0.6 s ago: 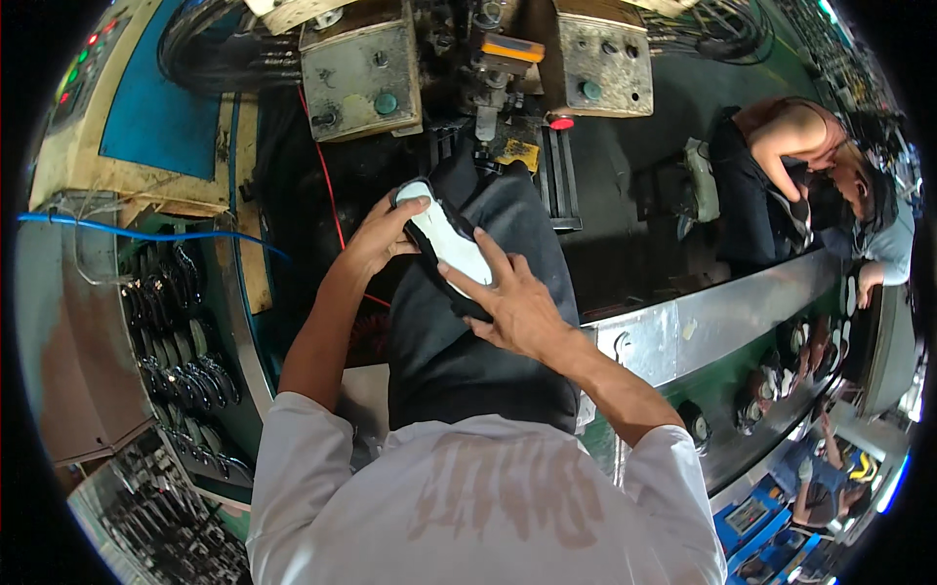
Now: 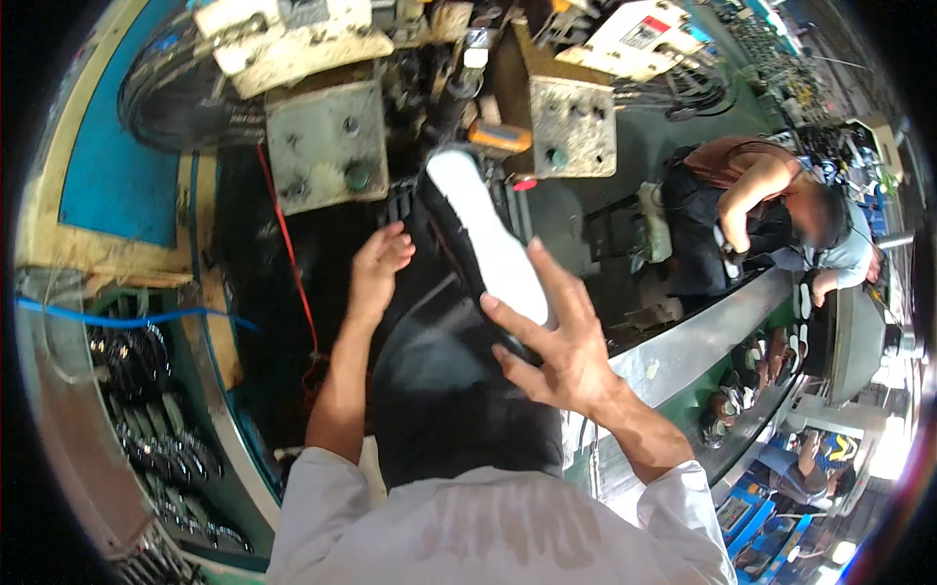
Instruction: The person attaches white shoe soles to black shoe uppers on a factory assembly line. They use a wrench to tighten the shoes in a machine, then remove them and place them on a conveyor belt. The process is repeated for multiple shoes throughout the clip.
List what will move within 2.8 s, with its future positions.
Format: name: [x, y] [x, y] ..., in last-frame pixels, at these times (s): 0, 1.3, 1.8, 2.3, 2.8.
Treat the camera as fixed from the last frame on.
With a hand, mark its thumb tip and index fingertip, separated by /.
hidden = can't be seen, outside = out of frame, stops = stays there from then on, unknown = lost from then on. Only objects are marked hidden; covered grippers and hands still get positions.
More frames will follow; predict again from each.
black shoe with white sole: [488, 249] [503, 87] [487, 97] [498, 76] [486, 61]
left hand: [398, 240]/[401, 227] [420, 253]/[422, 243] [410, 245]/[412, 238] stops
right hand: [509, 350]/[484, 302] [492, 184]/[520, 144] [469, 238]/[466, 219] [478, 134]/[479, 77] [480, 110]/[480, 62]

